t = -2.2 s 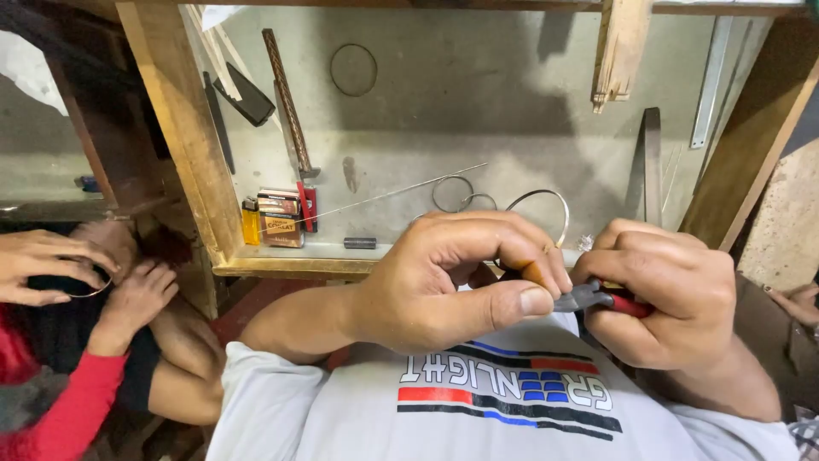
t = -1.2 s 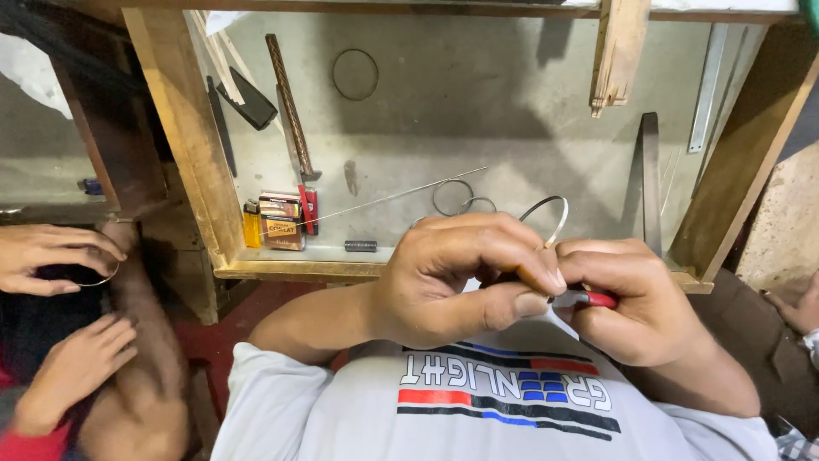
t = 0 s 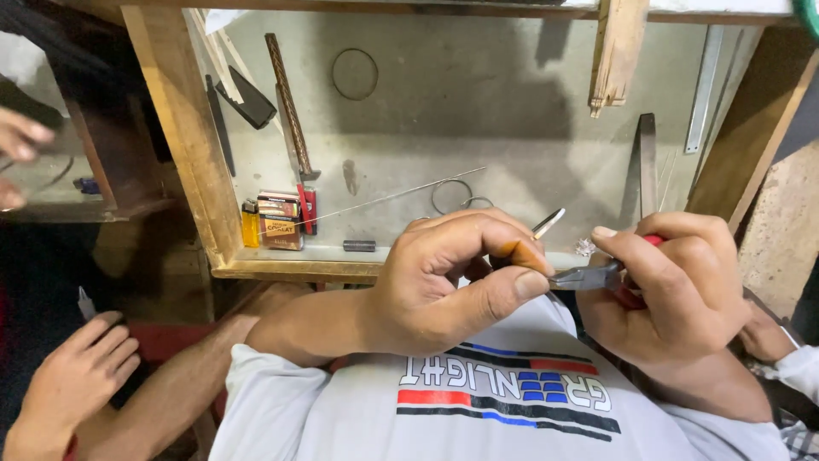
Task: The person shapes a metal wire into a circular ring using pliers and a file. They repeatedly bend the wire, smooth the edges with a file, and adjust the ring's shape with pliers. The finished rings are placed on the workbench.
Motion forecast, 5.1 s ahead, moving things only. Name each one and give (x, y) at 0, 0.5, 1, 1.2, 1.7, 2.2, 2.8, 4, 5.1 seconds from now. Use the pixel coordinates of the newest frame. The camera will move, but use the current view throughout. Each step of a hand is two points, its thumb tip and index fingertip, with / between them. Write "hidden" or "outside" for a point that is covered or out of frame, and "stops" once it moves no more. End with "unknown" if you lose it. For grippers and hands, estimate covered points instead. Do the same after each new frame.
silver wire bangle: (544, 228) (534, 218) (548, 234) (526, 211) (514, 208) (515, 208) (504, 206) (550, 221) (517, 294)
red-handled pliers: (604, 275) (595, 284) (599, 275) (590, 284) (583, 287) (573, 297) (573, 288) (593, 294) (651, 278)
left hand: (534, 284)/(541, 270) (541, 286)/(542, 266) (530, 284)/(539, 270) (542, 288)/(544, 262) (544, 288)/(541, 264) (551, 297)/(542, 269) (524, 296)/(535, 271) (523, 241)/(545, 243) (525, 248)/(542, 249)
right hand: (636, 254)/(603, 231) (594, 277)/(563, 267) (593, 258)/(579, 237) (588, 275)/(558, 266) (575, 281)/(546, 270) (535, 317)/(541, 321) (560, 283)/(537, 271) (573, 245)/(582, 233) (601, 270)/(592, 265)

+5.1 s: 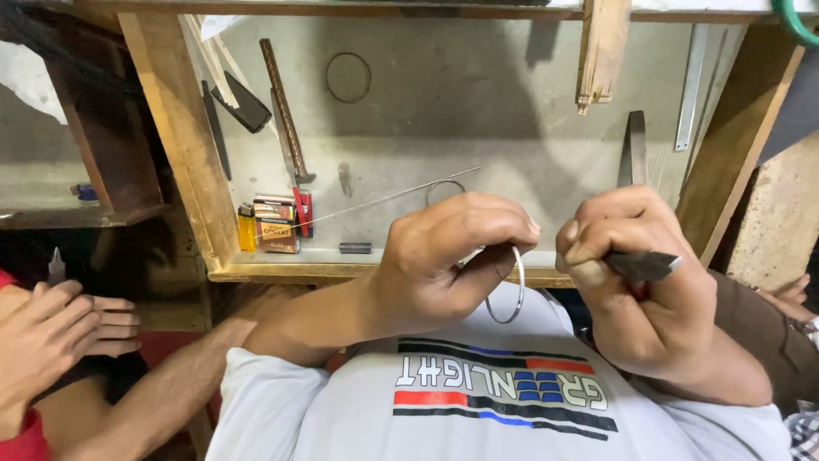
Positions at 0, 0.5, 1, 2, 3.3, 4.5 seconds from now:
silver wire bangle: (505, 284) (511, 320) (515, 324) (526, 326) (547, 314) (538, 297)
red-handled pliers: (636, 265) (638, 271) (633, 283) (569, 290) (620, 287) (588, 299)
left hand: (513, 240)/(529, 239) (527, 281)/(518, 267) (518, 289)/(517, 274) (518, 274)/(518, 274) (511, 273)/(520, 289) (525, 268)/(521, 239)
right hand: (587, 259)/(579, 254) (572, 258)/(562, 254) (565, 254)/(558, 253) (562, 242)/(558, 231) (563, 251)/(567, 245) (558, 260)/(557, 244)

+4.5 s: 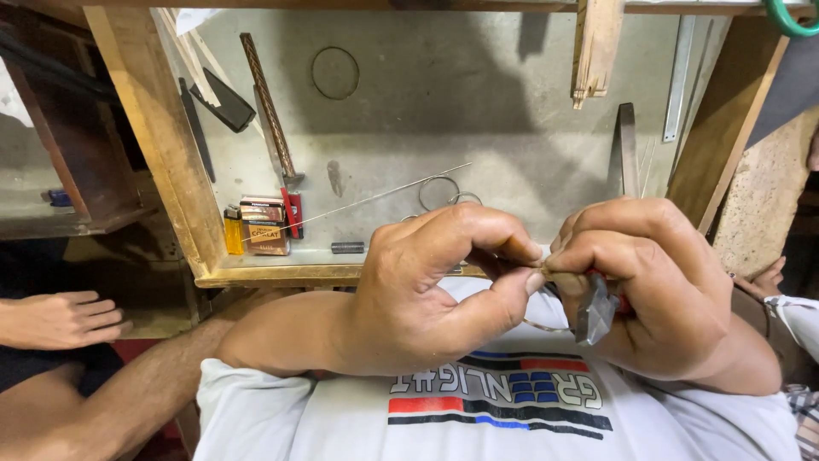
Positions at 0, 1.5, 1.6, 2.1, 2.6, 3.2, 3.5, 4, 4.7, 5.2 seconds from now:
silver wire bangle: (548, 310) (537, 324) (536, 324) (536, 309) (512, 301) (511, 305) (455, 265) (400, 236) (437, 244) (459, 264)
red-handled pliers: (596, 307) (588, 335) (586, 335) (613, 314) (626, 245) (586, 225) (553, 185) outside outside outside
green-handled snips: (791, 15) (791, 15) (791, 15) (791, 15) (791, 15) (791, 15) (791, 15) (791, 15) outside outside
left hand: (533, 279)/(529, 250) (532, 293)/(528, 270) (536, 291)/(527, 271) (530, 288)/(536, 264) (527, 270)/(549, 248) (519, 268)/(524, 241) (459, 230)/(477, 224) (418, 208)/(424, 215) (487, 230)/(485, 221) (492, 247)/(517, 239)
right hand: (565, 268)/(562, 251) (563, 282)/(567, 265) (561, 280)/(565, 264) (572, 278)/(567, 262) (571, 239)/(569, 255) (550, 238)/(538, 245) (552, 207)/(561, 163) outside outside outside/(817, 4)

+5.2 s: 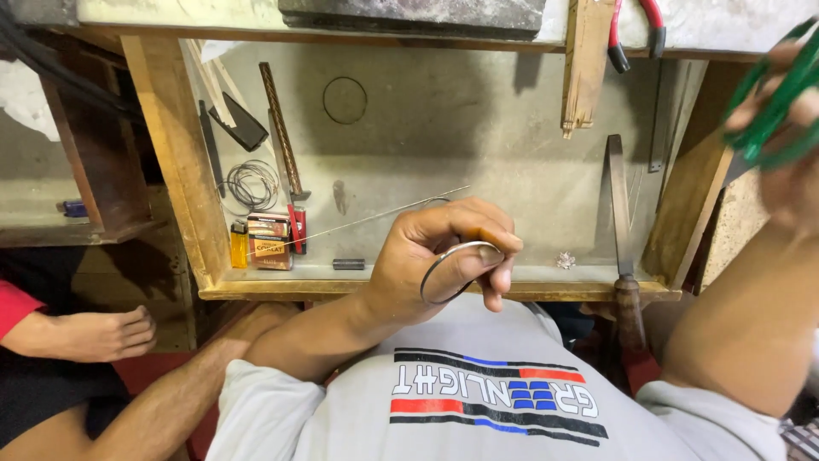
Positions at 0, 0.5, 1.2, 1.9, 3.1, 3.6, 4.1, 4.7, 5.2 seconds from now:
silver wire bangle: (458, 271) (468, 281) (474, 273) (462, 293) (460, 307) stops
green-handled snips: (778, 102) (556, 292) (570, 277) (540, 272) (533, 301) (539, 317) stops
left hand: (489, 256)/(511, 250) (497, 256)/(510, 252) (485, 239)/(487, 221) (491, 259)/(471, 233) (493, 288)/(492, 257) (500, 284)/(498, 265) (498, 281)/(500, 267) (493, 276)/(496, 264) (493, 273)/(496, 263)
right hand: (800, 106)/(777, 53) (520, 322)/(529, 277) (521, 308)/(536, 262) (542, 274)/(543, 254) (508, 321)/(522, 282) (507, 344)/(511, 298) (508, 342)/(516, 296) (509, 340)/(518, 296) (503, 332)/(525, 300)

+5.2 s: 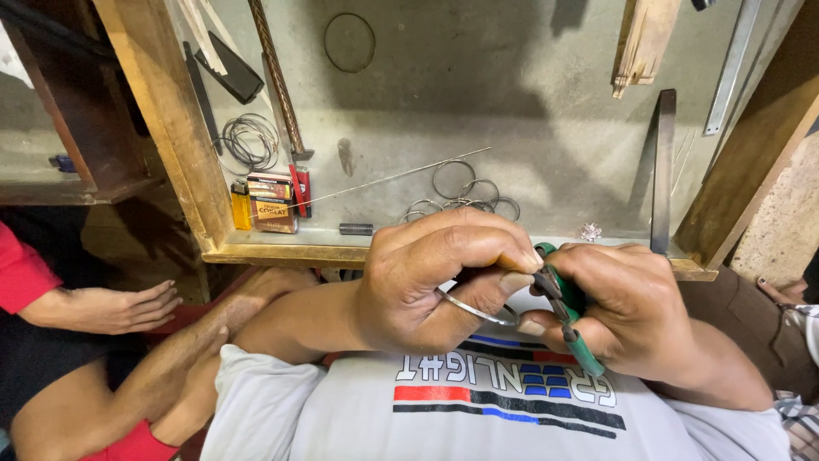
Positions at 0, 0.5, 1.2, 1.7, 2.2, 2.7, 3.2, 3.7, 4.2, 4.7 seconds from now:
silver wire bangle: (477, 307) (483, 296) (481, 295) (494, 301) (491, 308) (487, 316) (487, 319) (491, 320) (490, 315) (487, 296)
green-handled snips: (563, 307) (581, 314) (579, 311) (621, 264) (584, 285) (575, 257) (572, 258) (574, 259) (571, 256) (564, 251)
left hand: (520, 274)/(526, 261) (528, 271)/(533, 258) (527, 259)/(521, 252) (528, 265)/(528, 262) (525, 264)/(492, 221) (514, 268)/(484, 249) (510, 268)/(487, 263) (518, 276)/(484, 284) (515, 273)/(481, 273) (501, 250)/(484, 259)
right hand: (523, 324)/(550, 287) (529, 331)/(545, 284) (528, 324)/(546, 284) (553, 273)/(566, 240) (536, 285)/(553, 272) (595, 236)/(599, 238) (609, 239)/(595, 243) (605, 243)/(597, 245) (582, 258)/(602, 250) (579, 241)/(594, 252)

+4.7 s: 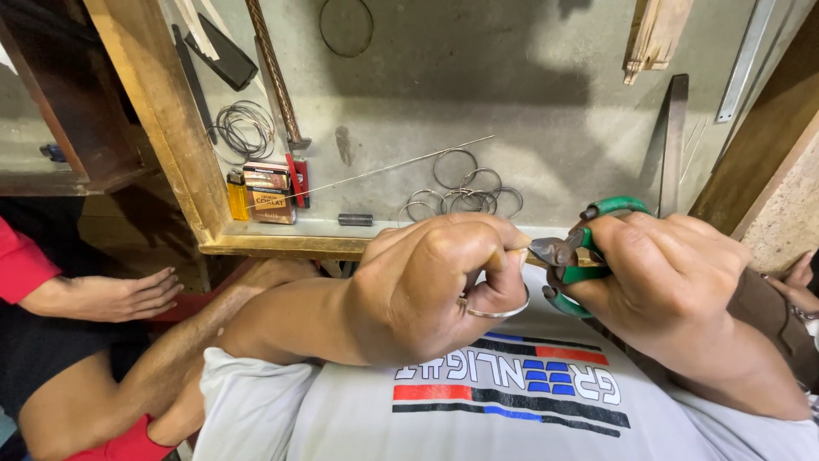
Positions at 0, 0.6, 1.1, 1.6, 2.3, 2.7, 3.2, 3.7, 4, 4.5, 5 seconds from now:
silver wire bangle: (495, 300) (491, 287) (474, 275) (463, 237) (479, 270) (489, 265) (500, 239) (523, 237) (531, 289) (499, 342) (508, 358)
green-handled snips: (578, 254) (588, 246) (678, 173) outside stops
left hand: (510, 251)/(493, 260) (497, 233)/(485, 236) (497, 231)/(487, 208) (492, 206)/(471, 178) (494, 229)/(491, 190) (500, 239)/(506, 198) (509, 208)/(510, 172) (476, 231)/(504, 199) (505, 235)/(538, 217) (532, 296)/(551, 280) (546, 308)/(518, 299)
right hand: (589, 237)/(604, 248) (576, 241)/(596, 220) unknown

